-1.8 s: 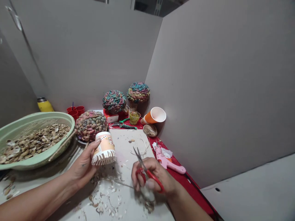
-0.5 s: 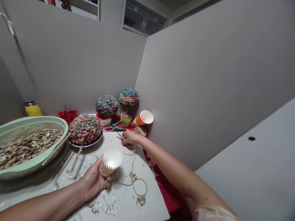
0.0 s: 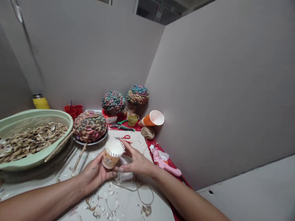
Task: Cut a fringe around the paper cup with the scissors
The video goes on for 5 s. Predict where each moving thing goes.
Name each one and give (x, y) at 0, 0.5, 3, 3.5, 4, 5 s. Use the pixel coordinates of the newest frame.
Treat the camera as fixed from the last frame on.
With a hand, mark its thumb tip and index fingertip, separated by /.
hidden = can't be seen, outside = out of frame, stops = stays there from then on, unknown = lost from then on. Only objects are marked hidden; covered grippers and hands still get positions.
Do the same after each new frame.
fringed paper cup: (113, 153) (128, 146) (126, 152) (131, 154) stops
pink hot glue gun: (162, 163) (162, 163) (162, 163) (162, 163) (162, 163) (187, 158)
crumpled white tissue: (164, 156) (164, 156) (164, 156) (164, 156) (164, 156) (171, 158)
right hand: (118, 171)/(117, 138) (121, 157)/(124, 144) (129, 158)/(129, 150) (136, 152)/(135, 142) (168, 151)/(162, 146) (182, 166)/(180, 165)

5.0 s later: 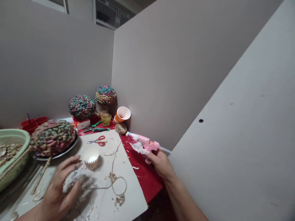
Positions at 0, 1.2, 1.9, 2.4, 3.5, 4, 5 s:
pink hot glue gun: (147, 144) (131, 156) (135, 154) hidden (147, 156) (145, 156) (166, 152)
crumpled white tissue: (139, 148) (118, 161) (125, 157) (131, 158) (132, 153) (130, 153) (136, 148)
left hand: (79, 178)/(83, 168) (112, 163)/(118, 159) (117, 160)/(123, 160) (125, 157)/(129, 156) (125, 157)/(128, 156) (129, 157)/(124, 154) (125, 140)/(124, 140)
right hand: (145, 152)/(144, 152) (129, 167)/(127, 166) (129, 165)/(129, 167) unknown

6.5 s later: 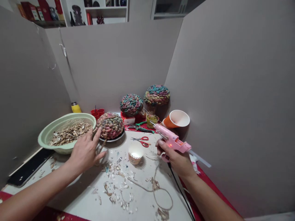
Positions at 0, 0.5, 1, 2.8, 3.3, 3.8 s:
pink hot glue gun: (171, 139) (170, 143) (176, 141) (178, 139) (185, 137) (176, 131)
multicolored peanut-shell ball on sticks: (110, 126) (110, 126) (110, 126) (128, 103) (140, 108) (133, 107)
left hand: (103, 150)/(99, 130) (102, 145)/(103, 126) (104, 144)/(102, 127) (128, 139)/(124, 127) (146, 146)/(147, 136) (142, 143)/(144, 138)
right hand: (158, 141)/(158, 151) (158, 145)/(159, 153) (164, 142)/(162, 150) (168, 140)/(164, 145) (179, 133)/(175, 133) (171, 125)/(168, 126)

